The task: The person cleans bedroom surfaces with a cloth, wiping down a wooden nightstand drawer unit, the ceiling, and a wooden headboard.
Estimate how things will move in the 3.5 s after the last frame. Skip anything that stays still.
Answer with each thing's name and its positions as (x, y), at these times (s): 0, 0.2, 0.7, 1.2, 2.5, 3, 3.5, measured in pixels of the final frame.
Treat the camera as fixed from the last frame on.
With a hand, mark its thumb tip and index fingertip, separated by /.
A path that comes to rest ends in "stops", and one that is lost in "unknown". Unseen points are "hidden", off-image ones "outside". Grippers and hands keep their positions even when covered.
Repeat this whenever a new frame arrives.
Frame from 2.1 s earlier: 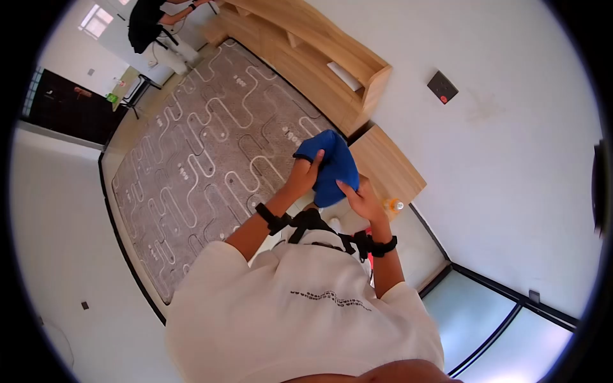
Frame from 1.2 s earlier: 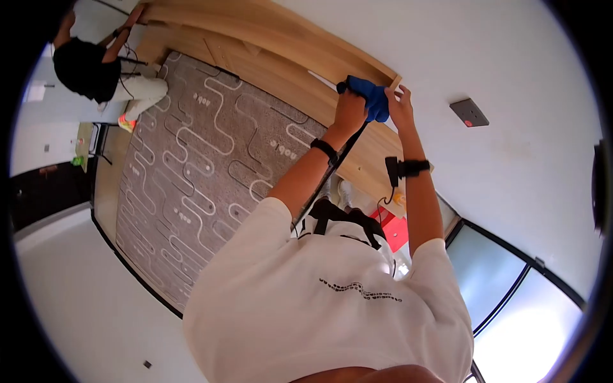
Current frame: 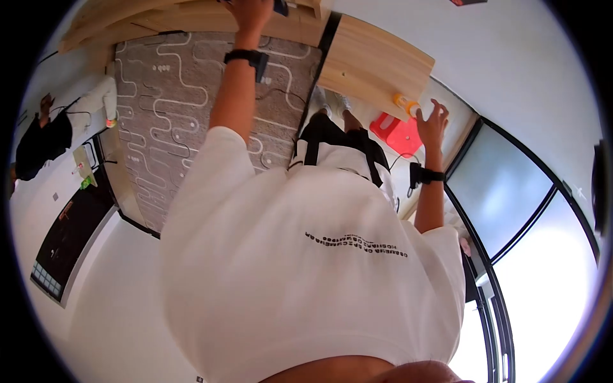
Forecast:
blue cleaning cloth: (280, 7) (295, 35) (323, 90) (322, 116) (312, 109) (330, 73) (388, 81)
plastic bottle with orange label: (406, 104) (406, 104) (404, 98) (376, 67) (291, 67) stops
left hand: outside outside (325, 98)/(318, 102) (321, 116)/(314, 118) (316, 113)/(308, 113) (340, 79)/(331, 71) (400, 96)/(397, 91)
right hand: (416, 107)/(429, 96) (410, 109)/(419, 96) (408, 107)/(412, 99) (376, 70)/(376, 60) (303, 69)/(294, 53) (338, 77)/(320, 69) (398, 89)/(388, 80)

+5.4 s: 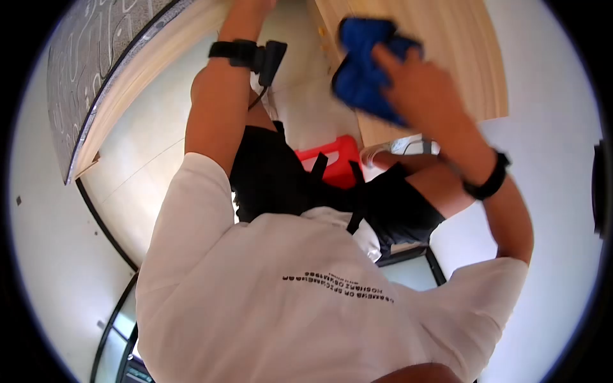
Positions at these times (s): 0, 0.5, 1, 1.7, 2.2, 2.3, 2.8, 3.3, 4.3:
blue cleaning cloth: (369, 69) (421, 21) (480, 65) (484, 68) (345, 90) (349, 96) (310, 113) (258, 92) (273, 113)
wooden nightstand drawer: hidden (315, 59) (315, 59) (315, 59) (285, 32) (282, 30) (248, 35) (239, 36) (187, 90)
left hand: outside outside outside outside (319, 28)/(316, 14) (317, 24)/(311, 17) (281, 34)/(279, 32) (277, 25)/(279, 31) (244, 38)/(231, 59)
right hand: (390, 78)/(379, 47) (412, 36)/(426, 16) (469, 72)/(484, 59) (470, 71)/(489, 60) (344, 122)/(347, 76) (358, 107)/(363, 62) (334, 133)/(316, 89) (277, 95)/(249, 57) (291, 119)/(273, 90)

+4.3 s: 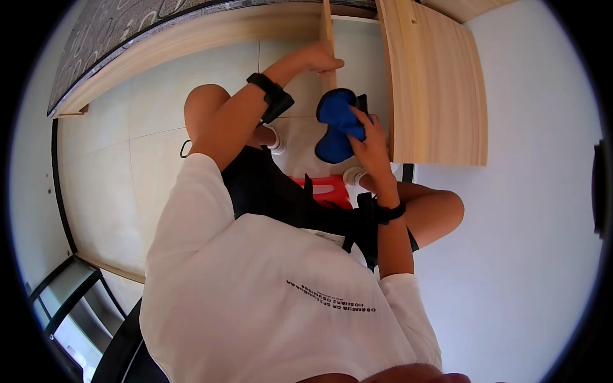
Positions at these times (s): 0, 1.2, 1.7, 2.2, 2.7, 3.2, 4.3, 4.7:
blue cleaning cloth: (339, 123) (325, 111) (343, 93) (329, 76) (333, 57) (350, 112) (370, 60) (353, 59)
wooden nightstand drawer: (350, 72) (326, 76) (319, 52) (297, 71) (298, 73) (305, 70) stops
left hand: (338, 63)/(323, 71) (312, 62)/(300, 71) (311, 58)/(299, 71) (310, 60)/(296, 75) (310, 60)/(301, 67) (312, 61)/(307, 63) (311, 60)/(298, 59) (312, 60)/(296, 55)
right hand: (348, 132)/(349, 107) (333, 109)/(325, 105) (329, 103)/(327, 91) (325, 63)/(327, 51) (333, 56)/(338, 59) (348, 91)/(351, 88) (370, 56)/(381, 50) (341, 59)/(342, 44)

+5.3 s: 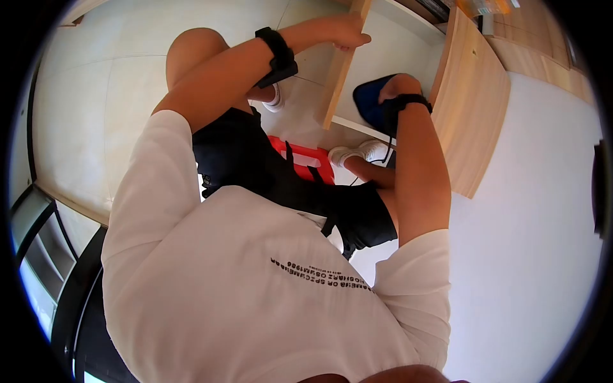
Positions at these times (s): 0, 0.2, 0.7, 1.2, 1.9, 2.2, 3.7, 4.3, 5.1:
blue cleaning cloth: (374, 101) (353, 105) (369, 38) (351, 99) (372, 25) (380, 29) (384, 43) (376, 62) (354, 90)
left hand: (368, 37)/(348, 43) (367, 37)/(346, 43) (368, 40)/(366, 38) (368, 38)/(354, 40) (362, 40)/(349, 22) (362, 40)/(351, 20) (362, 40)/(351, 14) (376, 45)/(344, 46) (442, 321)/(444, 331)
right hand: (379, 105)/(390, 98) (354, 101)/(354, 92) (365, 36)/(374, 19) (364, 103)/(351, 82) (373, 24)/(378, 23) (388, 34)/(393, 36) (375, 41)/(389, 25) (356, 63)/(386, 54) (354, 105)/(357, 82)

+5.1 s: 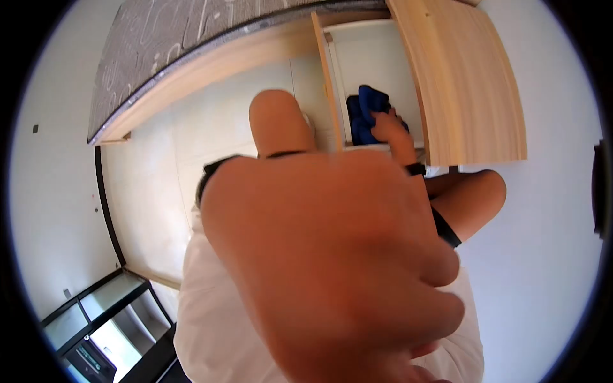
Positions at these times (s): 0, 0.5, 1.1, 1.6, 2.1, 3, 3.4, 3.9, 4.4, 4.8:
blue cleaning cloth: (369, 113) (380, 111) (491, 110) (446, 108) (428, 106) (375, 115) (378, 141) (501, 180) (420, 163) (406, 157)
wooden nightstand drawer: (366, 84) (366, 84) (365, 81) (363, 81) (376, 78) (386, 71) (388, 77) (409, 90) hidden hidden
left hand: (401, 295)/(383, 303) (305, 7)/(312, 1) (311, 47)/(313, 49) (331, 60)/(333, 83) (353, 64)/(350, 79) (364, 59)/(366, 75) (370, 58)/(374, 86) (415, 63)/(412, 85) (416, 36)/(399, 30) (433, 212)/(430, 214)
right hand: (374, 126)/(368, 104) (391, 133)/(384, 109) (506, 120)/(510, 105) (469, 125)/(477, 101) (425, 129)/(441, 111) (376, 121)/(385, 97) (388, 163)/(395, 141) (514, 193)/(525, 189) (435, 154)/(428, 147) (423, 152)/(424, 147)

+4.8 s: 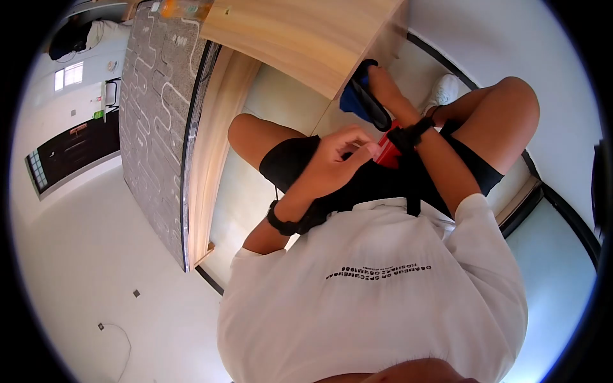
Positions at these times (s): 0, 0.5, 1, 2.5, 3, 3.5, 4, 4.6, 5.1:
blue cleaning cloth: (362, 96) (351, 91) (351, 88) (327, 41) (325, 9) (377, 2) (327, 18) outside (352, 34)
left hand: (369, 135)/(374, 139) (369, 99)/(369, 103) (344, 96)/(341, 94) (293, 72)/(302, 53) (296, 50)/(289, 31) (349, 50)/(337, 27) (304, 51)/(280, 32) (412, 44)/(367, 14) (352, 38)/(323, 9)
right hand: (367, 77)/(367, 71) (361, 86)/(362, 73) (352, 95)/(357, 86) (357, 27)/(325, 22) outside outside (385, 3)/outside outside (368, 13)/outside

